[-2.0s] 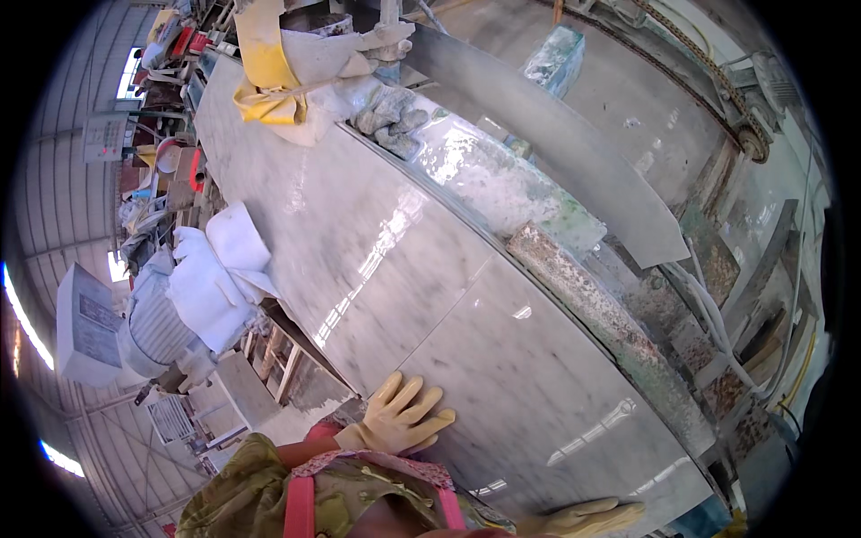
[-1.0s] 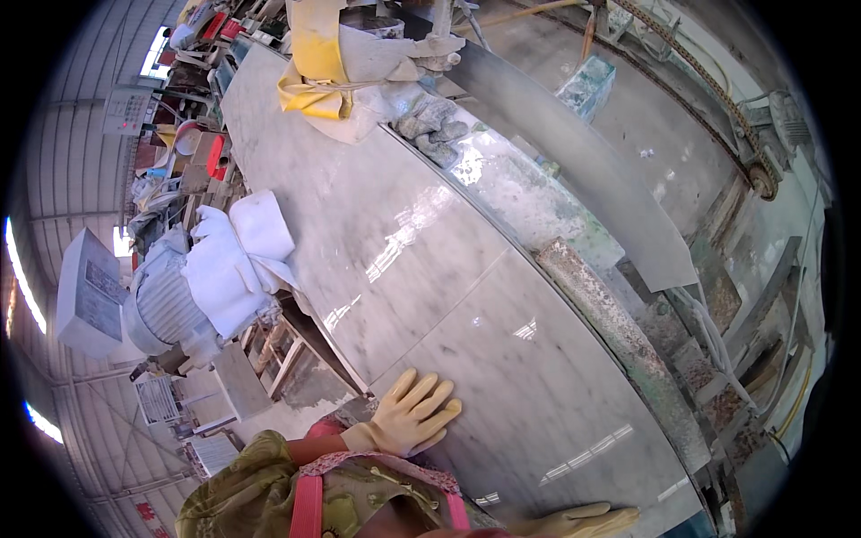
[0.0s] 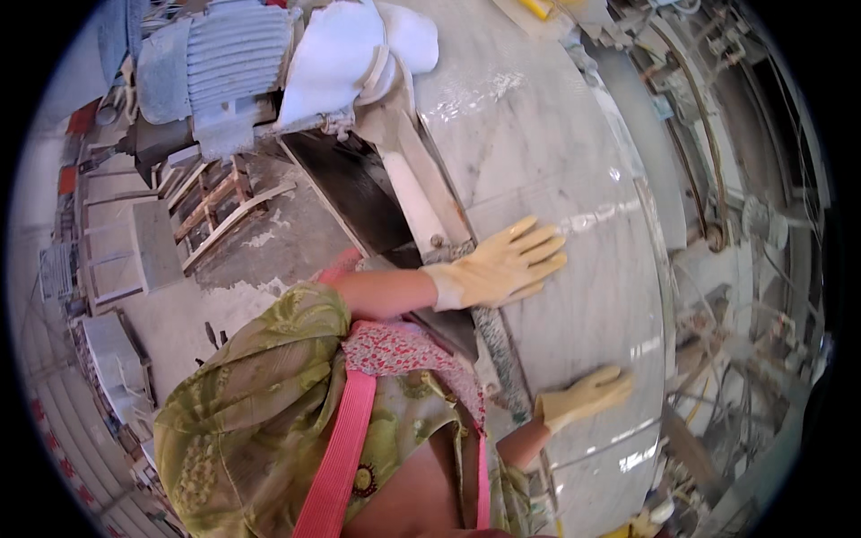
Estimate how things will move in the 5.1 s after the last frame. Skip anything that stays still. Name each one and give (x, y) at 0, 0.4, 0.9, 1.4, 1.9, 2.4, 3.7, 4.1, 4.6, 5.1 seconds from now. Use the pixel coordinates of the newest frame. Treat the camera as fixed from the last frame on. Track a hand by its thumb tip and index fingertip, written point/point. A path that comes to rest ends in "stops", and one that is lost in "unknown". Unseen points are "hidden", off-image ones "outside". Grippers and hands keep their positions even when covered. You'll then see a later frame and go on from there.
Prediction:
left hand: (541, 286)/(562, 257) (530, 309)/(566, 284) (512, 314)/(556, 287) (519, 268)/(560, 257) (501, 261)/(543, 253) (509, 254)/(548, 244) (504, 244)/(541, 231) (490, 254)/(525, 239) (282, 248)/(286, 244) (226, 274)/(234, 279)
right hand: (612, 367)/(627, 371) (551, 361)/(585, 358) (553, 365)/(584, 356) (552, 354)/(580, 349) (572, 388)/(599, 390) (677, 504)/(695, 500) unknown

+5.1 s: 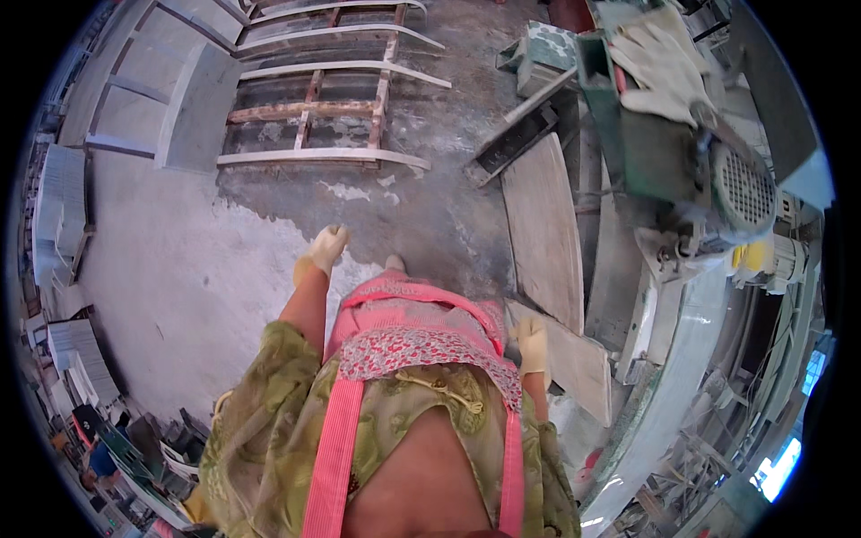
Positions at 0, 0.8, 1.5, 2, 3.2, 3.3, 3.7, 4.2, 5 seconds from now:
left hand: (346, 230)/(346, 240) (335, 112)/(332, 128) (390, 4)/(386, 16) outside outside outside outside outside outside
right hand: (523, 320)/(520, 321) (456, 86)/(457, 94) (523, 86)/(514, 93) (528, 86)/(522, 97) (571, 14)/(569, 24) (568, 7)/(565, 16) (568, 37)/(566, 45) (557, 6)/(555, 14) (492, 18)/(486, 22)

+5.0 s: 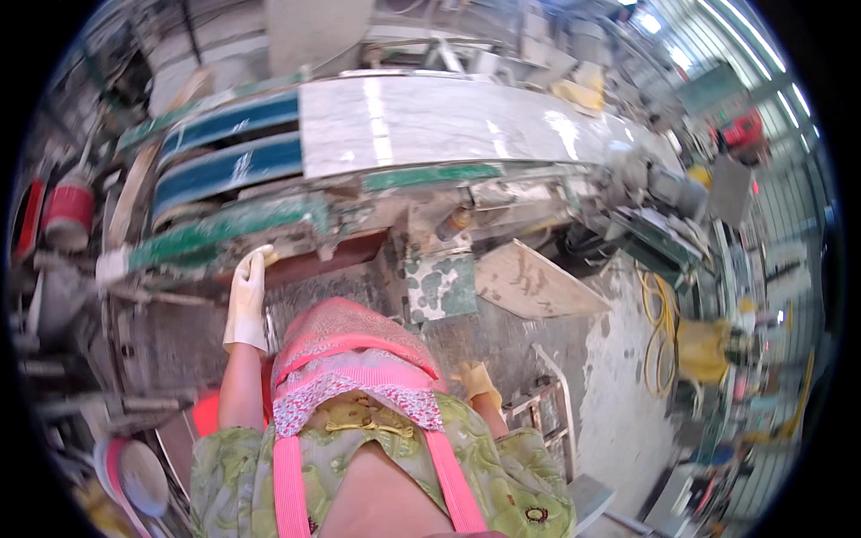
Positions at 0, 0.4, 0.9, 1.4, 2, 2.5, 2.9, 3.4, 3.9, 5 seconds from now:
white-grey polished marble slab: (410, 124) (410, 124) (410, 124) (410, 124) (331, 112) (277, 149) (293, 139) (490, 241) (512, 471) (576, 504)
left hand: (256, 254)/(266, 250) (291, 153)/(282, 149) (300, 137)/(290, 151) (303, 135)/(297, 146) (223, 111)/(229, 118) (153, 181)/(165, 201) (145, 156)/(148, 176) (325, 60)/(334, 59) (588, 371)/(578, 380) (615, 467)/(609, 473)
right hand: (462, 362)/(457, 365) (450, 381)/(443, 383) (415, 376)/(410, 377) (387, 413)/(380, 411) (462, 249)/(448, 252) (397, 123)/(412, 119) (389, 124)/(393, 130) (560, 332)/(554, 323) outside outside/(495, 535)

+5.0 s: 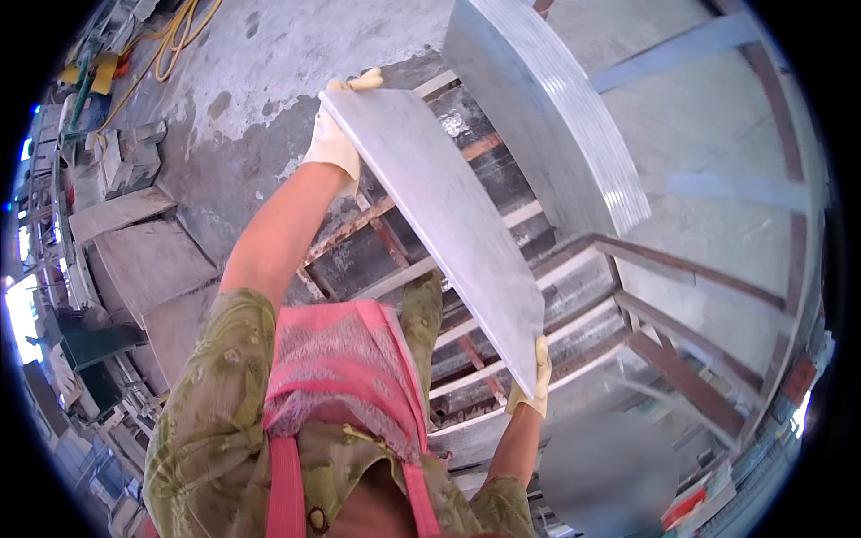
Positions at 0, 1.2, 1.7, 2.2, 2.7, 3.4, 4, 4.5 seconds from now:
white-grey polished marble slab: (451, 222) (531, 131) stops
left hand: (346, 83)/(380, 81) (430, 59)/(417, 20) (270, 241)/(273, 251) (271, 263)/(276, 268) (228, 298)/(236, 292) (228, 343)/(234, 339) (263, 401)/(267, 397) (215, 464)/(213, 456)
right hand: (545, 342)/(530, 332) (594, 249)/(568, 237) (613, 288)/(602, 279) (545, 295)/(537, 297) (437, 385)/(436, 383) (425, 421)/(427, 410) (444, 420)/(450, 415) (364, 406)/(368, 403)

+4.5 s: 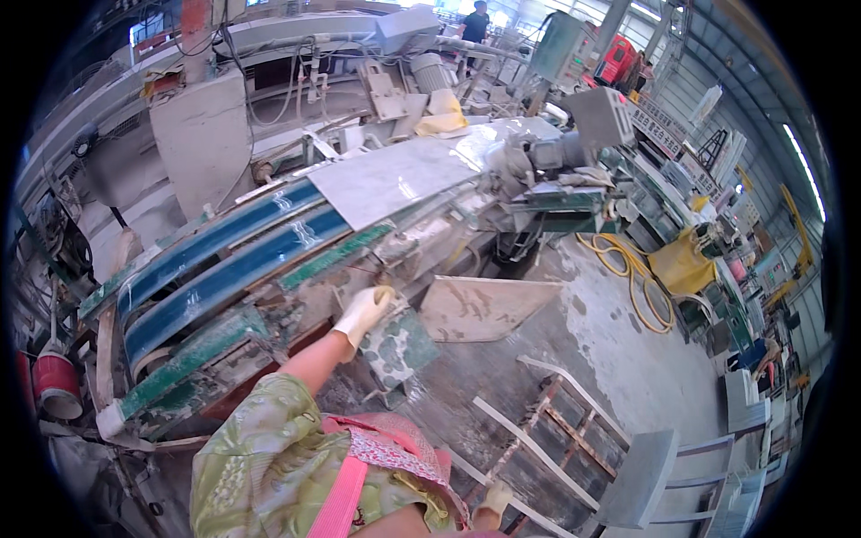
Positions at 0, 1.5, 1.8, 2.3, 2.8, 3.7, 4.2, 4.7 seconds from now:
left hand: (388, 296)/(390, 294) (304, 252)/(307, 239) (307, 252)/(307, 239) (311, 251)/(308, 239) (309, 249)/(306, 237) (316, 253)/(317, 237) (321, 259)/(324, 240) (322, 262)/(325, 242)
right hand: (488, 483)/(485, 484) (435, 458)/(437, 457) (432, 475)/(432, 473) (434, 463)/(437, 461) stops

